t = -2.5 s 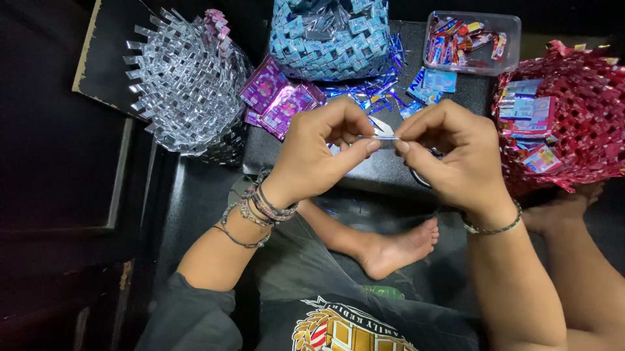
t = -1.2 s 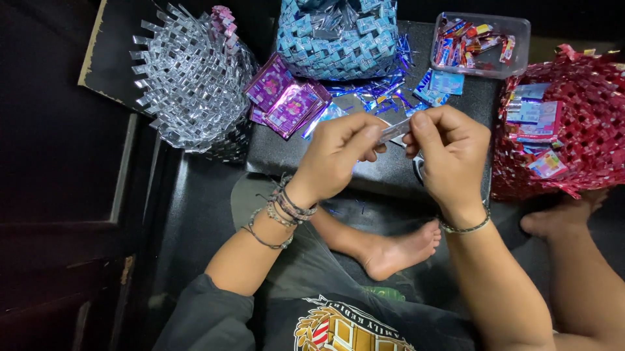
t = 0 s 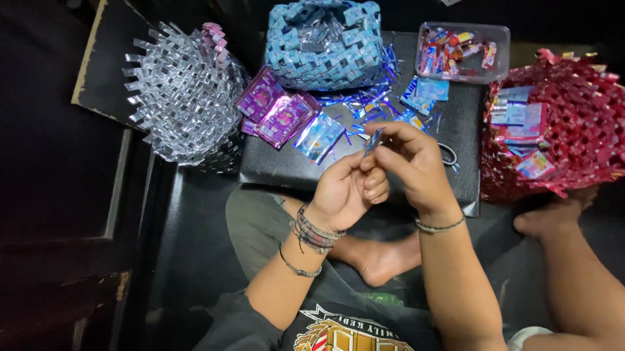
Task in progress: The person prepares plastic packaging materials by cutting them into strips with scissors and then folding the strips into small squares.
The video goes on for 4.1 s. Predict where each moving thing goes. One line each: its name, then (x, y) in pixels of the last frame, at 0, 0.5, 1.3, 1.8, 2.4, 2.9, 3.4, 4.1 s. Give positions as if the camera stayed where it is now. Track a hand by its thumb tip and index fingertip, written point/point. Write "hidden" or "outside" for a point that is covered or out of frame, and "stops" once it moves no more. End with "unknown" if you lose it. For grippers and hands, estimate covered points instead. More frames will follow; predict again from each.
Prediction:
folded silver wrapper strip: (373, 143) (376, 151) (384, 145) (391, 155) (396, 156) (392, 159) (379, 154) (377, 150)
left hand: (362, 153)/(365, 165) (374, 161)/(384, 180) (374, 160)/(386, 183) (383, 160)/(391, 187) (377, 156)/(376, 177) (381, 167)/(386, 179) (371, 159)/(380, 176) (364, 165)/(376, 183)
right hand: (371, 157)/(365, 132) (372, 146)/(379, 150) (369, 156)/(378, 164) (402, 132)/(396, 160) (397, 158)/(396, 149) (383, 158)/(383, 135) (385, 137)/(388, 167) (367, 159)/(364, 169)

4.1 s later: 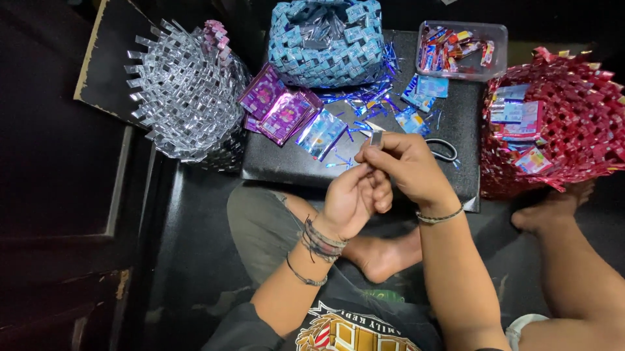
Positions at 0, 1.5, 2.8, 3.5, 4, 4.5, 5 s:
folded silver wrapper strip: (376, 144) (374, 159) (334, 112) hidden hidden hidden hidden
left hand: (364, 160)/(376, 178) (359, 163)/(365, 185) (329, 125)/(331, 122) (299, 84)/(325, 87) (280, 152)/(290, 121) (304, 140)/(293, 142) (308, 142)/(297, 132)
right hand: (366, 153)/(364, 163) (383, 157)/(383, 146) (449, 104)/(436, 115) (399, 118)/(392, 112) (379, 126)/(395, 98) (340, 137)/(327, 130) (331, 141)/(330, 133)

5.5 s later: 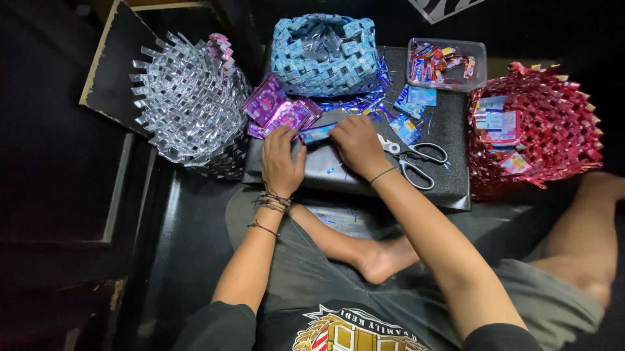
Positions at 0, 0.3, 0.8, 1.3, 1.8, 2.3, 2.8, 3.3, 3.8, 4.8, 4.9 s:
blue Klin detergent sachet: (318, 134) (344, 115) (365, 127) (368, 129) (369, 130) (371, 132) (367, 134) (363, 144) (364, 145) (380, 157) (379, 158)
black-handled scissors: (394, 148) (394, 148) (394, 148) (394, 148) (394, 148) (394, 148) (394, 148) (403, 143) (405, 147) (441, 173) (441, 174)
left hand: (305, 145)/(297, 131) (313, 144)/(304, 126) (368, 130)/(361, 147) (362, 127)/(361, 146) (366, 131)/(363, 146) (368, 133)/(364, 148) (364, 132)/(357, 151) (367, 136)/(360, 150) (368, 143)/(362, 150) (381, 150)/(370, 160) (380, 150)/(369, 160)
right hand: (332, 134)/(333, 136) (359, 122)/(355, 118) (376, 135)/(375, 132) (384, 129)/(382, 129) (427, 99)/(413, 117) (402, 119)/(397, 123) (380, 133)/(382, 130) (418, 172)/(419, 151) (423, 172)/(423, 145) (449, 200)/(439, 169) (449, 201)/(438, 170)

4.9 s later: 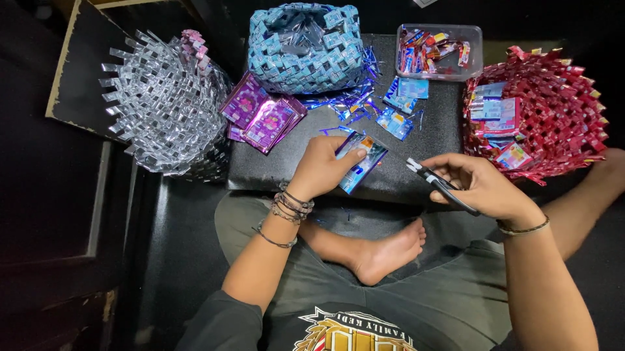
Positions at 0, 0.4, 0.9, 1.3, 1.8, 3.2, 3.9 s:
blue Klin detergent sachet: (359, 161) (359, 164) (356, 163) (358, 166) (354, 165) (361, 176) (366, 177)
left hand: (359, 153)/(350, 163) (359, 154)/(346, 165) (356, 154)/(344, 166) (359, 159)/(350, 169) (357, 156)/(341, 170) (363, 168)/(356, 178) (368, 170)/(360, 178)

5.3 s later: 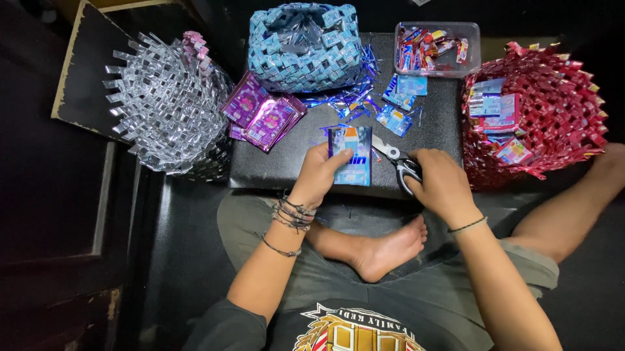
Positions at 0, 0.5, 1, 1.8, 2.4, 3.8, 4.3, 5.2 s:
blue Klin detergent sachet: (350, 156) (355, 139) (374, 166) (356, 164) (344, 155) (348, 159) (348, 159) (341, 154)
black-handled scissors: (393, 153) (393, 151) (393, 151) (389, 148) (396, 175) (399, 175) (398, 175) (398, 160)
left hand: (349, 150)/(351, 157) (332, 138)/(348, 127) (320, 140)/(364, 149) (351, 150)/(351, 162) (339, 142)/(338, 157) (343, 147)/(341, 161) (340, 148)/(340, 160) (329, 151)/(333, 151)
right hand: (407, 183)/(411, 156) (385, 170)/(383, 157) (396, 164)/(392, 162) (412, 178)/(410, 149) (403, 215)/(399, 180) (405, 210)/(401, 179) (404, 209)/(401, 179) (415, 191)/(418, 161)

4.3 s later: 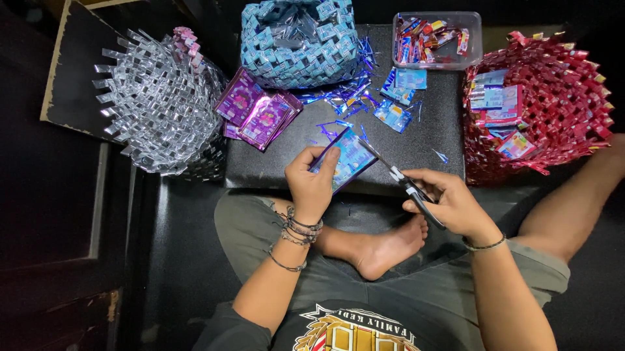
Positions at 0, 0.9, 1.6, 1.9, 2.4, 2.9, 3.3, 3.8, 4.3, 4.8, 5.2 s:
blue Klin detergent sachet: (345, 159) (338, 153) (365, 172) (373, 185) (387, 204) (375, 199) (384, 170) (378, 166) (378, 181) (379, 171) (380, 168)
black-handled scissors: (397, 174) (398, 158) stops
left hand: (337, 147)/(338, 160) (326, 150)/(331, 150) (357, 167)/(363, 163) (374, 180)/(381, 172) (382, 182)/(389, 179) (381, 174)/(365, 184) (342, 164)/(364, 172) (366, 165)/(364, 173) (359, 168)/(368, 165) (373, 160)/(374, 165) (373, 160)/(374, 161)
right hand: (404, 207)/(401, 177) (415, 188)/(418, 158) (375, 172)/(375, 169) (374, 181)/(388, 192) (387, 179)/(400, 198) (380, 191)/(388, 196) (406, 177)/(387, 165) (402, 170)/(411, 131) (391, 176)/(383, 173) (413, 162)/(389, 147) (389, 152)/(387, 159)

